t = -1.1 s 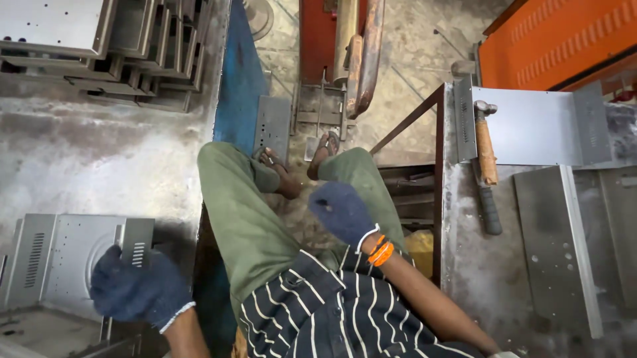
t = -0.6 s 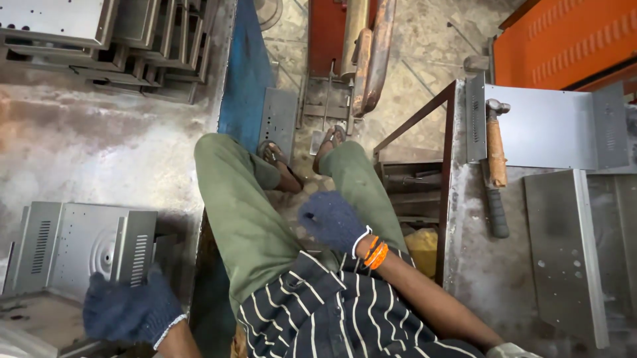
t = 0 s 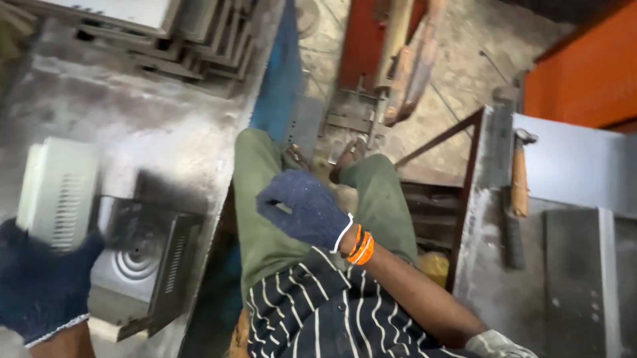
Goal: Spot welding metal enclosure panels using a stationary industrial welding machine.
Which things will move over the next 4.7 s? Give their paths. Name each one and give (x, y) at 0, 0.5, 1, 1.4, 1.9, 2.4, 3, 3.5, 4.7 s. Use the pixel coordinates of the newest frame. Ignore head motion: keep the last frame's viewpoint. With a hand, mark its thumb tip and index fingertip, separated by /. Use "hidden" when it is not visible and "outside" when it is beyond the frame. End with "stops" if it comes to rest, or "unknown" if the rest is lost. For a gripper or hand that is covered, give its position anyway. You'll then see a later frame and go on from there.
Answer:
U-shaped metal enclosure panel with embossed rings and vents: (65, 214) (146, 189) (369, 54) (611, 112) (442, 94) (437, 93) (435, 99) (437, 96) (440, 87)
narrow flanged metal side panel with holes: (108, 10) (108, 10) (108, 10) (108, 10) (108, 10) (108, 10) (108, 10) (108, 10) (229, 45)
left hand: (116, 265)/(68, 256) (201, 270)/(181, 203) (349, 174)/(340, 140) (498, 216)/(501, 187) (408, 192)/(414, 175) (389, 191)/(396, 175) (392, 200)/(400, 188) (244, 87)/(240, 80) (233, 69)/(228, 63)
right hand: (263, 210)/(265, 205) (209, 240)/(172, 174) (476, 171)/(507, 119) (515, 204)/(488, 183) (426, 189)/(414, 175) (407, 191)/(407, 179) (402, 208)/(405, 195) (406, 193)/(412, 178) (412, 177)/(411, 163)

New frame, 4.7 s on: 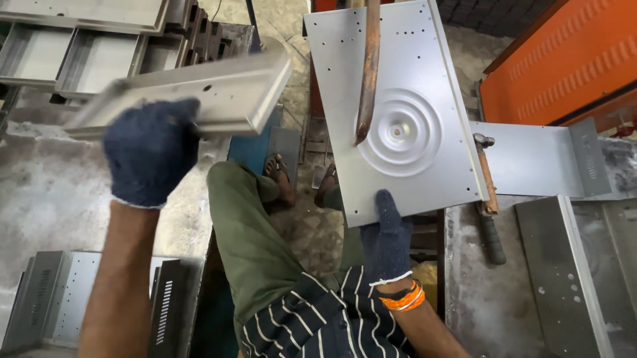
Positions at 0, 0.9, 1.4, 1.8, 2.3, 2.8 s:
U-shaped metal enclosure panel with embossed rings and vents: (393, 109) (391, 120) (387, 121) stops
narrow flanged metal side panel with holes: (184, 96) (313, 148) (308, 143) (311, 138) (321, 131) (322, 139)
left hand: (196, 114)/(190, 109) (284, 101)/(315, 108) (282, 99)/(312, 94) (284, 90)/(312, 83) (292, 98)/(314, 97) (348, 198)/(309, 159)
right hand: (380, 195)/(379, 181) (387, 207)/(391, 193) stops

